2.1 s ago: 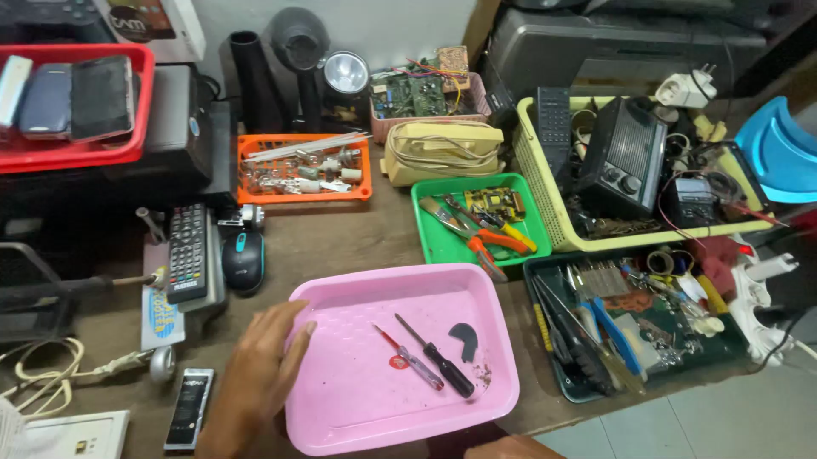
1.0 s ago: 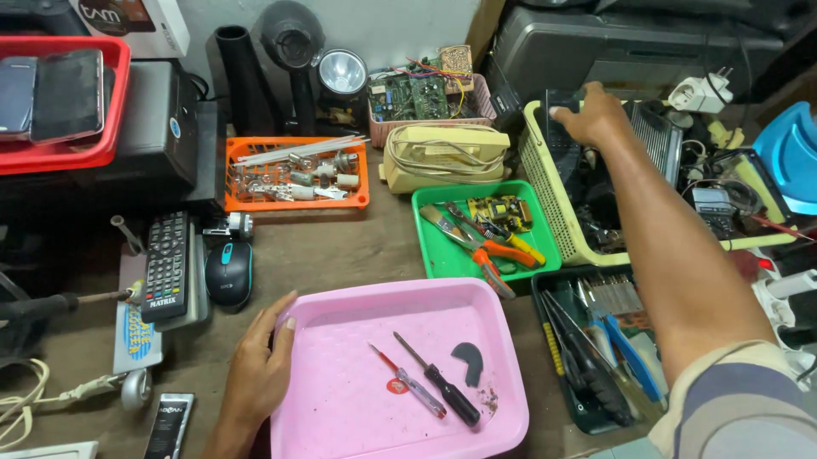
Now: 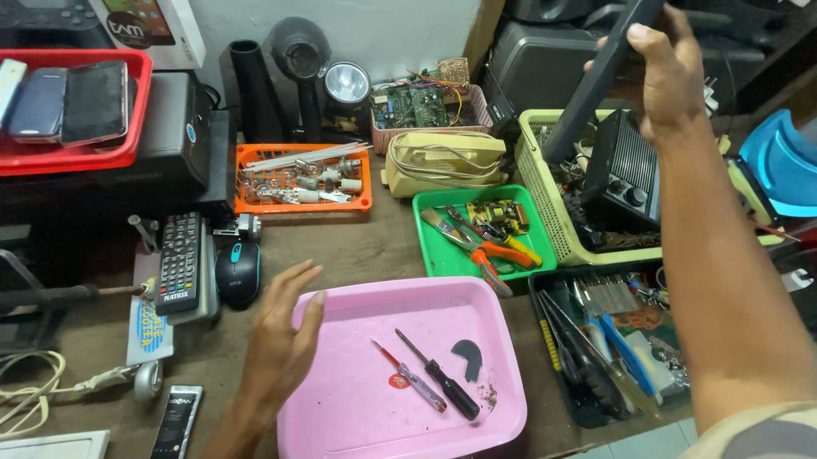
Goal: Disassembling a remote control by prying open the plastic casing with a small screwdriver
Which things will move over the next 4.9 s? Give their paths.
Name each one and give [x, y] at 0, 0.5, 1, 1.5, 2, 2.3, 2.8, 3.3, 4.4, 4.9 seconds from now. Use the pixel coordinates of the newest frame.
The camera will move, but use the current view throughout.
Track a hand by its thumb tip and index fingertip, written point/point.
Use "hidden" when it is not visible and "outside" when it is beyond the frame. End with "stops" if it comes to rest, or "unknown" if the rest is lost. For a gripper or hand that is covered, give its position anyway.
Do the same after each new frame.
long black remote control: [600, 79] [449, 220] [422, 260] [356, 255] [363, 262] [345, 284] [301, 284] [313, 287] [302, 290] [305, 286]
remote battery cover: hidden [450, 295] [408, 323] [386, 310] [404, 324] [395, 341] [356, 346] [358, 354] [358, 350] [357, 358]
left hand: [320, 297]/[322, 270] [462, 287]/[416, 197] [415, 305]/[399, 257] [364, 286]/[361, 269] [381, 313]/[379, 277] [375, 304]/[379, 281] [323, 289]/[351, 280] [334, 292]/[365, 292] [315, 279]/[340, 299] [309, 286]/[339, 289]
right hand: [635, 33]/[638, 12] [497, 159]/[444, 154] [464, 211]/[444, 188] [416, 300]/[405, 265] [402, 318]/[401, 292] [391, 339]/[385, 297] [357, 337]/[357, 330] [363, 345]/[357, 333] [353, 374]/[375, 324] [362, 372]/[365, 328]

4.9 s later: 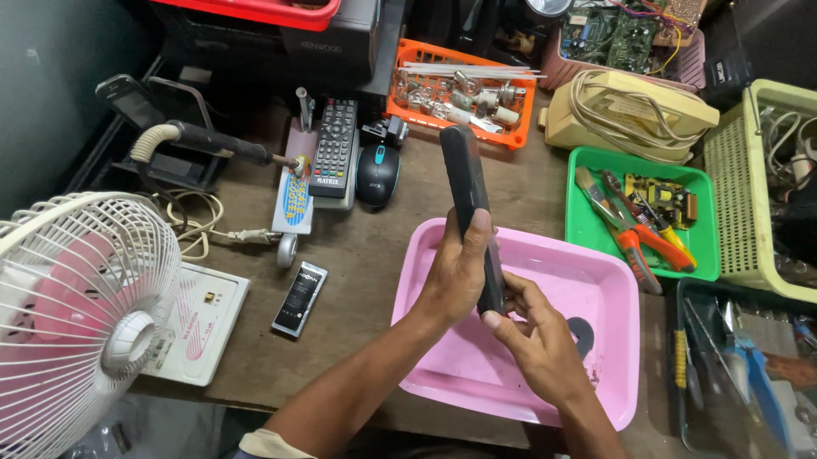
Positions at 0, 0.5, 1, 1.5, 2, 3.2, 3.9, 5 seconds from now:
long black remote control: [474, 214] [484, 226] [509, 232] [508, 328] [551, 260] [513, 304] [495, 297] [485, 299]
remote battery cover: [490, 302] [488, 310] [487, 316] [471, 350] [521, 210] [523, 232] [510, 224] [510, 226]
left hand: [477, 215]/[489, 226] [462, 214]/[516, 247] [483, 220]/[535, 264] [556, 303]/[542, 329] [514, 240]/[510, 189] [514, 236]/[511, 198] [504, 229]/[500, 193] [494, 218]/[500, 189]
right hand: [488, 316]/[493, 273] [498, 294]/[481, 272] [497, 311]/[495, 272] [534, 343]/[543, 248] [550, 275]/[565, 268] [535, 244]/[531, 206] [515, 242]/[517, 198] [515, 233]/[519, 198]

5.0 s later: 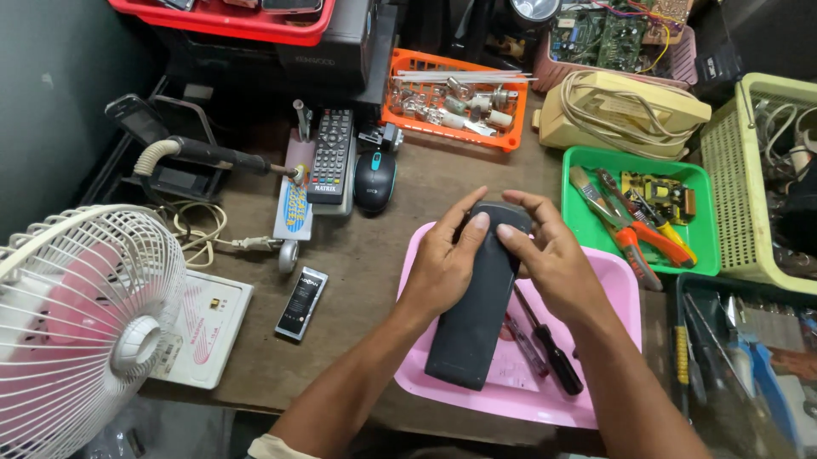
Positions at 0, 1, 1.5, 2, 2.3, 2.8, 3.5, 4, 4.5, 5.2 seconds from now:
long black remote control: [477, 297] [456, 294] [457, 290] [502, 282] [500, 278] [487, 281] [484, 291] [501, 284] [492, 287] [477, 288]
remote battery cover: [499, 224] hidden hidden [489, 212] [504, 217] [487, 215] [496, 223] [511, 223] [509, 198] [465, 177]
left hand: [482, 218]/[487, 189] [487, 230]/[512, 245] [483, 239]/[509, 255] [474, 212]/[470, 192] [497, 230]/[486, 186] [479, 218]/[469, 188] [477, 209]/[478, 186] [499, 264]/[489, 199] [496, 260]/[486, 188] [484, 261]/[481, 200]
right hand: [505, 231]/[509, 197] [503, 218]/[503, 207] [509, 209]/[507, 204] [507, 242]/[503, 204] [517, 236]/[514, 195] [500, 223]/[491, 218] [488, 246]/[498, 195] [505, 233]/[519, 198] [528, 217]/[515, 198] [611, 232]/[611, 221]

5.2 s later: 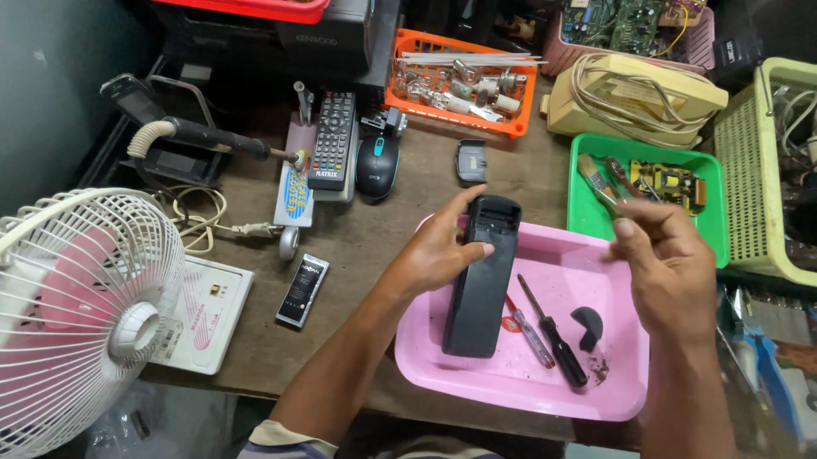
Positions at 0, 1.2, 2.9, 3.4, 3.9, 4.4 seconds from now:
left hand: [490, 250]/[488, 187] [585, 287]/[585, 315] [469, 282]/[453, 235] [462, 264]/[474, 238] [471, 252]/[492, 254] [449, 241]/[493, 240]
right hand: [621, 222]/[622, 211] [629, 360]/[531, 298] unknown

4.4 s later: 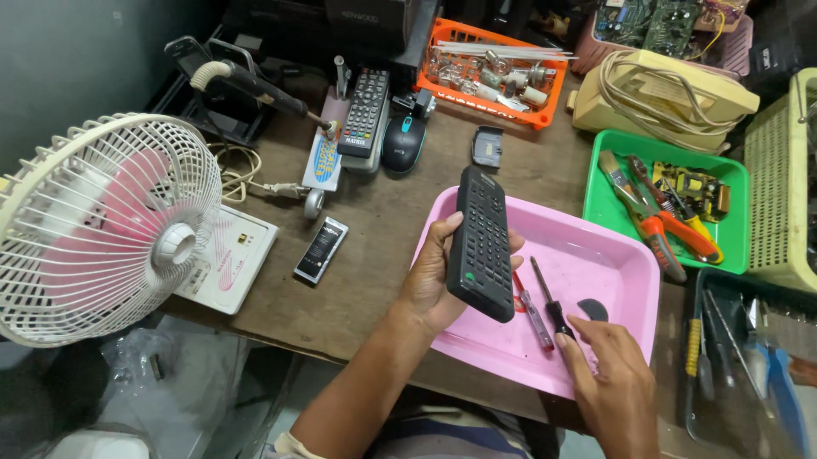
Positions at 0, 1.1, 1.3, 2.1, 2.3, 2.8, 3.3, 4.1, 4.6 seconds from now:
long black remote control: [481, 244] [531, 254] [525, 243] [437, 200] [438, 200] [442, 199] [460, 210] [504, 248] [481, 302]
red and clear tester screwdriver: [531, 311] [531, 311] [531, 311] [540, 301] [602, 297] [585, 290] [565, 297] [577, 287] [593, 280]
black-handled screwdriver: [557, 314] [557, 314] [557, 314] [557, 314] [557, 314] [586, 280] [556, 298] [572, 319] [572, 319]
left hand: [459, 214]/[503, 219] [505, 234]/[513, 244] [510, 237]/[503, 229] [467, 229]/[419, 187] [467, 228]/[422, 187] [467, 226]/[426, 188] [481, 244]/[444, 192] [525, 280]/[496, 209] [435, 137]/[433, 132]
right hand: [562, 340]/[570, 321] [577, 304]/[599, 291] [596, 308]/[611, 283] [545, 324]/[555, 317] [604, 323]/[619, 313] [583, 318]/[599, 314] [558, 317]/[575, 323] [591, 317]/[606, 311] [602, 309]/[609, 284]

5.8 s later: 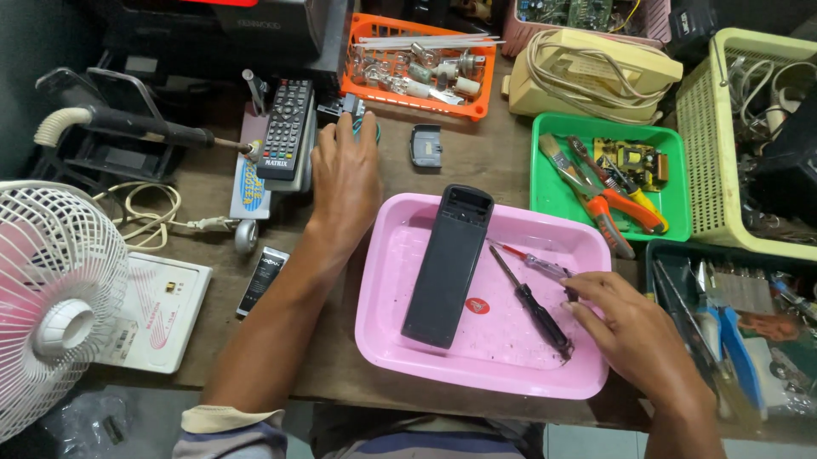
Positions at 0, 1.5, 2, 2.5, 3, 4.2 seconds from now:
black and teal wireless mouse: [361, 129] [460, 222] stops
curved black mouse battery cover: [571, 293] [487, 262] [474, 265] [474, 265] [461, 265] [465, 262]
left hand: [358, 157]/[368, 117] [438, 216]/[454, 183] [446, 226]/[458, 173] [462, 242]/[455, 177] [426, 213]/[458, 180] [462, 245]/[463, 197]
right hand: [575, 309]/[563, 283] [459, 278]/[501, 244] [444, 277]/[493, 259] [455, 273]/[491, 255] [453, 282]/[477, 258] [467, 285]/[496, 220]

